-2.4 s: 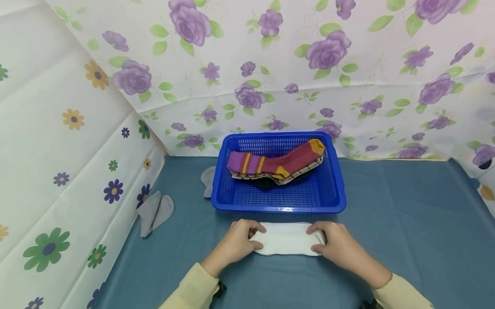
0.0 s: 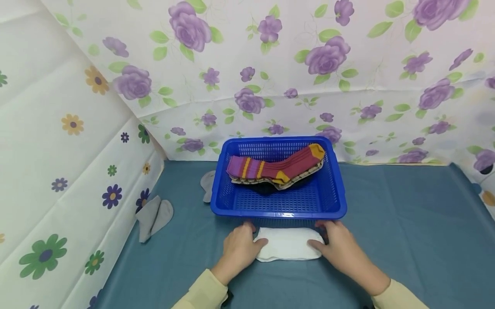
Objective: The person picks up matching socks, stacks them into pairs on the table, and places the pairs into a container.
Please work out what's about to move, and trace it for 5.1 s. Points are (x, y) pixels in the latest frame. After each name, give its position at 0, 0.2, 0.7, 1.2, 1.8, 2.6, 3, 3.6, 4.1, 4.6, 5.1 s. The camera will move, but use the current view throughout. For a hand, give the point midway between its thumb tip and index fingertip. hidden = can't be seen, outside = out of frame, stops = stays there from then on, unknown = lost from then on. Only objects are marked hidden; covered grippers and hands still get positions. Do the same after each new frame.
white pair of ankle socks: (288, 244) (289, 244) (289, 245) (288, 246) (290, 248) (290, 225) (286, 196) (277, 160) (275, 160) (274, 162) (274, 165)
left hand: (258, 233) (258, 236) (261, 238) (261, 229) (262, 242) (261, 219) (260, 193) (256, 160) (256, 160) (253, 163) (250, 159)
right hand: (307, 234) (307, 237) (303, 237) (299, 241) (303, 237) (312, 226) (308, 196) (299, 162) (294, 160) (294, 161) (289, 160)

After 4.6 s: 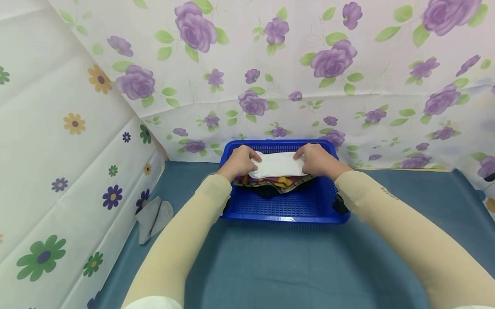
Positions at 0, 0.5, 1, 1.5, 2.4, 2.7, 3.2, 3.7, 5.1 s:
gray sock: (209, 188) (209, 188) (209, 188) (209, 188) (209, 188) (209, 188) (209, 188) (209, 188) (298, 257)
left hand: (256, 165) (252, 162) (247, 167) (260, 168) (267, 235) (257, 240) (218, 220) (216, 195) (285, 245)
right hand: (296, 163) (292, 163) (294, 169) (297, 167) (329, 238) (330, 241) (328, 242) (327, 246) (301, 247)

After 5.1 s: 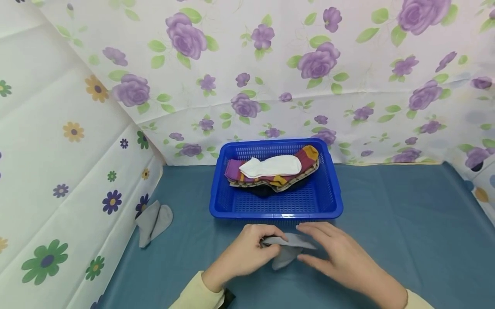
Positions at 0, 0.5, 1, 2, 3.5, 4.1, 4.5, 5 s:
gray sock: (288, 249) (294, 246) (299, 236) (296, 234) (290, 245) (290, 252) stops
left hand: (280, 241) (292, 232) (293, 231) (301, 227) (252, 227) (249, 238) (261, 239) (265, 247)
right hand: (294, 241) (298, 231) (309, 212) (296, 228) (319, 240) (317, 236) (312, 242) (317, 246)

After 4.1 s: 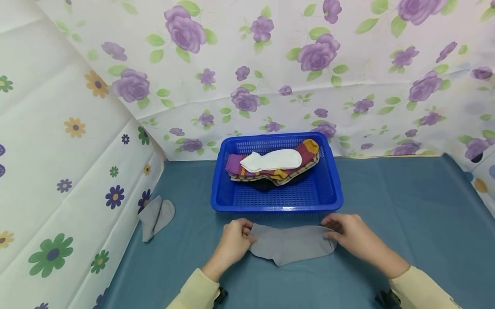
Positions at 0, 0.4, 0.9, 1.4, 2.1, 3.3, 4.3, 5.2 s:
gray sock: (155, 216) (155, 216) (155, 216) (155, 216) (155, 216) (157, 208) (185, 214) (279, 212)
left hand: (250, 231) (262, 232) (266, 240) (266, 239) (232, 205) (172, 206) (181, 219) (271, 216)
right hand: (317, 229) (312, 235) (318, 239) (319, 238) (341, 212) (338, 218) (324, 226) (296, 214)

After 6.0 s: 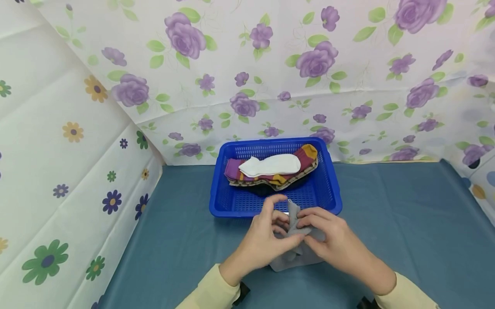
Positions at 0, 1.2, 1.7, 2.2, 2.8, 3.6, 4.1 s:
gray sock: (298, 225) (297, 221) (311, 209) (286, 215) (296, 223) (285, 231) (286, 245)
left hand: (290, 214) (292, 205) (283, 196) (292, 210) (296, 217) (269, 211) (253, 229)
right hand: (295, 230) (295, 217) (305, 216) (283, 242) (289, 224) (303, 235) (314, 236)

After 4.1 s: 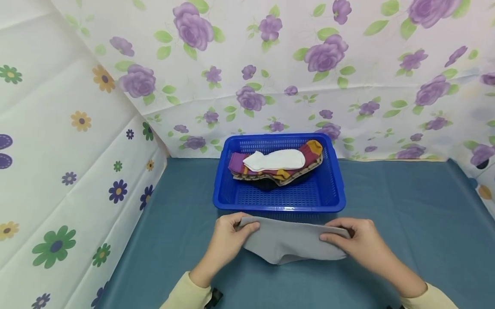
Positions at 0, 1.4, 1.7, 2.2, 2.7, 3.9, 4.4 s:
left hand: (257, 223) (252, 226) (252, 224) (263, 236) (261, 245) (254, 235) (258, 227)
right hand: (317, 232) (315, 230) (317, 228) (313, 237) (313, 242) (319, 237) (320, 239)

